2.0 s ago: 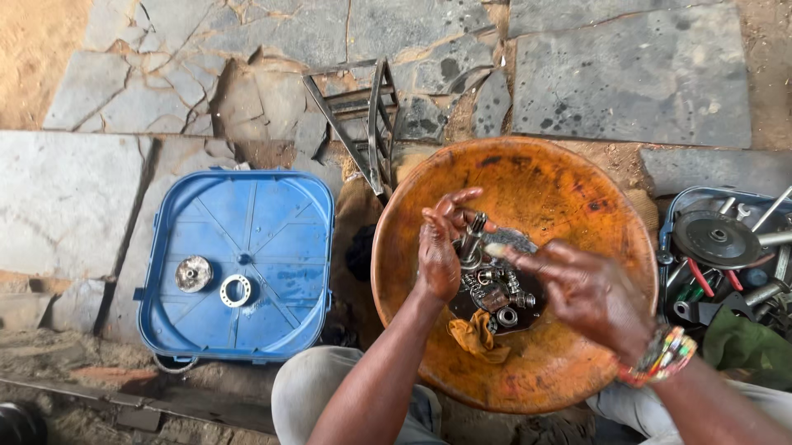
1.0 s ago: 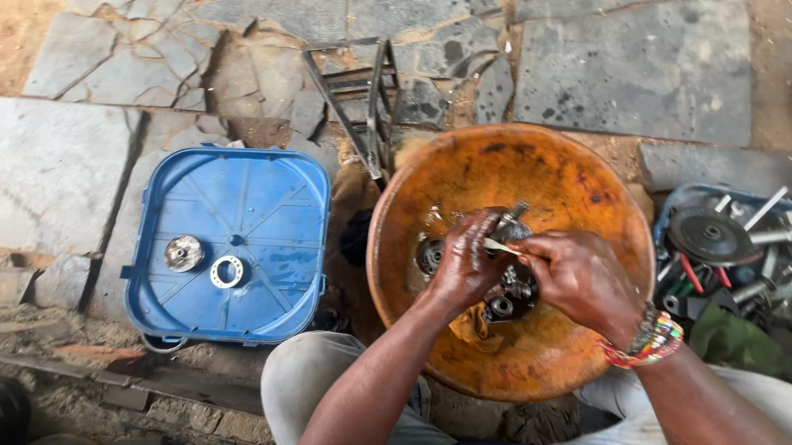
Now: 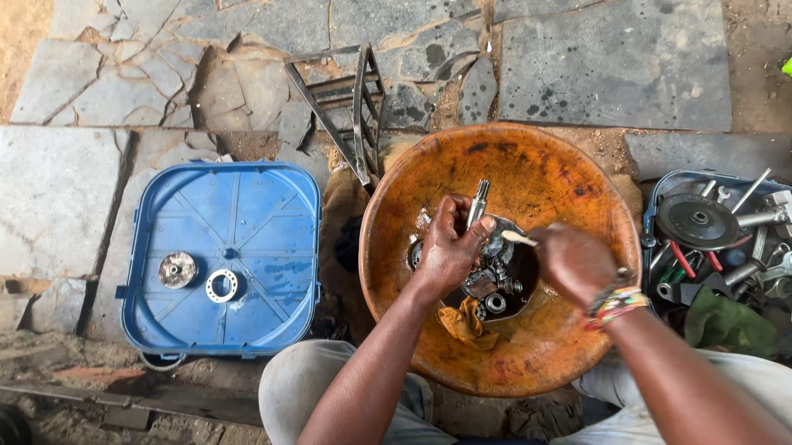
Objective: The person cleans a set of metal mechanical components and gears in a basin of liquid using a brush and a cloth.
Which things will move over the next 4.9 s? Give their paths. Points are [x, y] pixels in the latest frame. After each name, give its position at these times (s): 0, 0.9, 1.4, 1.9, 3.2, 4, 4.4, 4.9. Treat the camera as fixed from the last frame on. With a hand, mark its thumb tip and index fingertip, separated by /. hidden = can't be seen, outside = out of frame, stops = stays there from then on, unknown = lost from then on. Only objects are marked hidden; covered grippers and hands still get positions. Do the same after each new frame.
splined metal shaft: [476, 211] [473, 230] [450, 221] [463, 225] [464, 230] [454, 229] [454, 225] [467, 235]
white toothbrush: [528, 241] [491, 256] [506, 236] [493, 246] [493, 243] [519, 227] [493, 231] [494, 239]
left hand: [489, 222]/[471, 217] [455, 211]/[454, 203] [445, 202]/[448, 215] [454, 208]/[474, 220] [455, 212]/[479, 221] [442, 204]/[451, 217] [449, 204]/[459, 215] [457, 213]/[478, 218]
right hand: [544, 250]/[541, 252] [497, 262]/[492, 260] [525, 248]/[521, 249] [500, 251]/[497, 246] [500, 242]/[494, 244] [530, 228]/[540, 241] [508, 239]/[498, 243] [500, 239]/[496, 238]

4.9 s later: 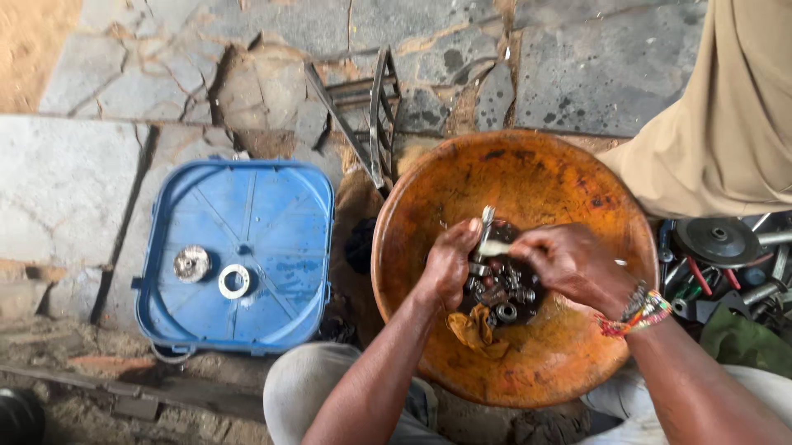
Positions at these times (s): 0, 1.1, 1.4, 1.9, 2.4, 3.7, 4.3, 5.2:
splined metal shaft: [483, 245] [482, 242] [487, 254] [488, 260] stops
white toothbrush: [510, 250] [522, 232] [528, 216] [524, 224] [539, 232] [520, 236] [538, 228] [527, 218]
left hand: [473, 222]/[494, 228] [494, 236]/[496, 213] [498, 242]/[504, 227] [505, 259]/[503, 222] [498, 253]/[503, 225] [482, 236]/[503, 219] [478, 236]/[500, 225] [491, 243]/[502, 223]
right hand: [517, 250]/[512, 249] [547, 249]/[513, 218] [550, 238]/[526, 217] [546, 250]/[524, 226] [567, 230]/[533, 213] [544, 266]/[515, 230] [546, 248]/[529, 219] [538, 234]/[521, 213]

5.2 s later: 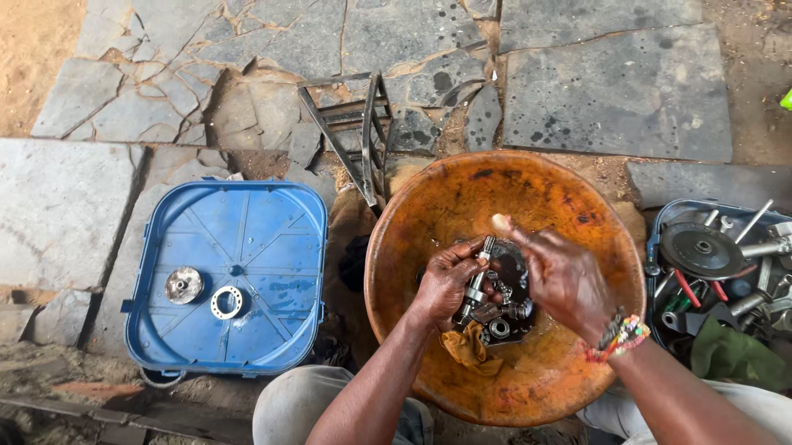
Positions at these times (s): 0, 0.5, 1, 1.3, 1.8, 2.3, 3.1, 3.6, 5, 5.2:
white toothbrush: [517, 235] [528, 235] [508, 251] [522, 261] [505, 252] [501, 253] [501, 248] [505, 251] [525, 263] [517, 243]
left hand: [484, 260]/[494, 240] [471, 252]/[486, 238] [470, 255]/[486, 236] [473, 259]/[482, 235] [474, 253]/[490, 234] [483, 254]/[496, 240] [476, 252]/[484, 236] [476, 251]/[488, 241] [488, 266]/[483, 234] [479, 255]/[480, 230]
right hand: [529, 251]/[511, 231] [548, 260]/[529, 231] [528, 276]/[511, 250] [542, 282]/[511, 257] [526, 269]/[511, 247] [524, 280]/[501, 254] [522, 270]/[503, 245] [525, 274]/[511, 257] [550, 277]/[523, 256] [541, 265]/[518, 230]

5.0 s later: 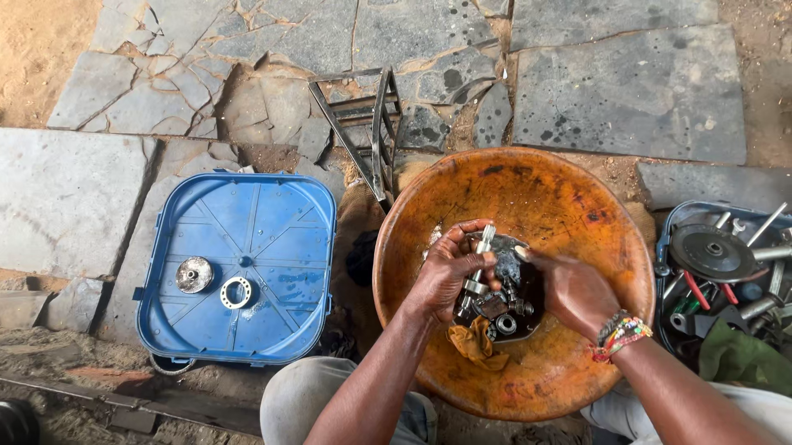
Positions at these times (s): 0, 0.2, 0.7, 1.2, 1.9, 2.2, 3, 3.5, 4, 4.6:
white toothbrush: [531, 256] [524, 235] [524, 232] [522, 234] [519, 234] [517, 236] [509, 244] [509, 246] [530, 226] [531, 256]
left hand: [495, 258]/[490, 226] [486, 247]/[486, 222] [486, 245]/[494, 226] [480, 246]/[494, 234] [473, 240]/[487, 220] [494, 254]/[489, 220] [476, 245]/[497, 236] [479, 244]/[493, 235] [491, 253]/[488, 221] [473, 245]/[481, 231]
right hand: [557, 270]/[529, 250] [548, 257]/[525, 222] [538, 257]/[524, 227] [539, 258]/[522, 225] [541, 262]/[521, 236] [540, 263]/[521, 230] [533, 270]/[518, 241] [530, 267]/[513, 242] [552, 253]/[532, 221] [559, 272]/[529, 248]

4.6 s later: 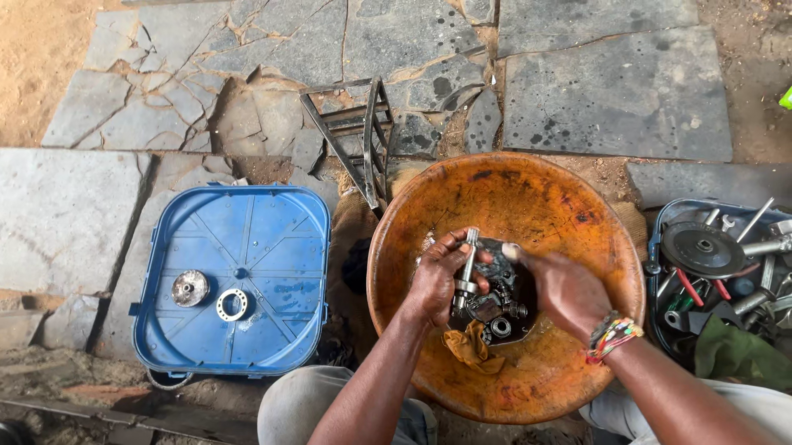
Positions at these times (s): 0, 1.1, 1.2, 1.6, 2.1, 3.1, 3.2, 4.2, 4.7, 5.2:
splined metal shaft: [467, 269] [469, 277] [469, 276] [470, 273] [470, 274] [473, 256] [472, 246] [470, 256] stops
white toothbrush: [523, 258] [502, 248] [511, 233] [505, 241] [511, 237] [518, 240] [510, 240] stops
left hand: [465, 249]/[473, 235] [467, 248]/[484, 237] [465, 248]/[485, 237] [465, 244]/[482, 234] [467, 247]/[483, 232] [480, 250]/[482, 234] [478, 247]/[479, 231] [481, 255]/[481, 240] stops
right hand: [552, 273]/[521, 250] [524, 269]/[504, 241] [533, 262]/[513, 226] [522, 262]/[509, 243] [527, 262]/[514, 236] [542, 271]/[519, 239] [537, 268]/[515, 235] [532, 262]/[512, 241] [525, 266]/[503, 242] [532, 268]/[511, 235]

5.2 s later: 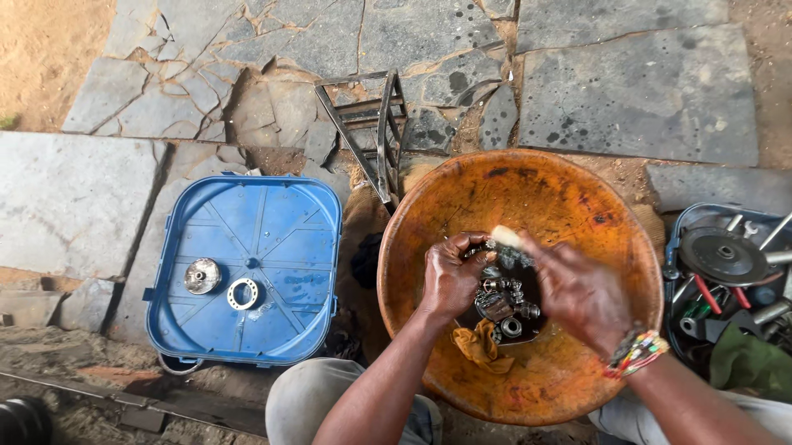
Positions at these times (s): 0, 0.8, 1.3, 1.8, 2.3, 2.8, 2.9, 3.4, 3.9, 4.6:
splined metal shaft: [479, 255] [483, 256] [462, 255] [476, 254] [494, 260] [467, 259] [457, 253] [464, 258] [457, 252] [454, 246]
white toothbrush: [521, 245] [527, 251] [491, 273] [542, 246] [532, 243] [533, 241] [528, 258] [474, 254] [480, 255] [491, 262]
left hand: [490, 253]/[488, 238] [473, 235]/[472, 226] [451, 230]/[469, 221] [472, 237]/[480, 227] [482, 241]/[481, 238] [452, 241]/[471, 242] [444, 238]/[465, 234] [445, 233]/[456, 231] [445, 226]/[456, 225] [432, 233]/[448, 223]
right hand: [543, 268]/[524, 233] [536, 270]/[531, 253] [513, 288]/[496, 279] [552, 258]/[549, 254] [508, 263]/[498, 249] [545, 263]/[535, 243] [539, 266]/[529, 247] [498, 281]/[474, 244] [504, 283]/[477, 246] [517, 292]/[493, 270]

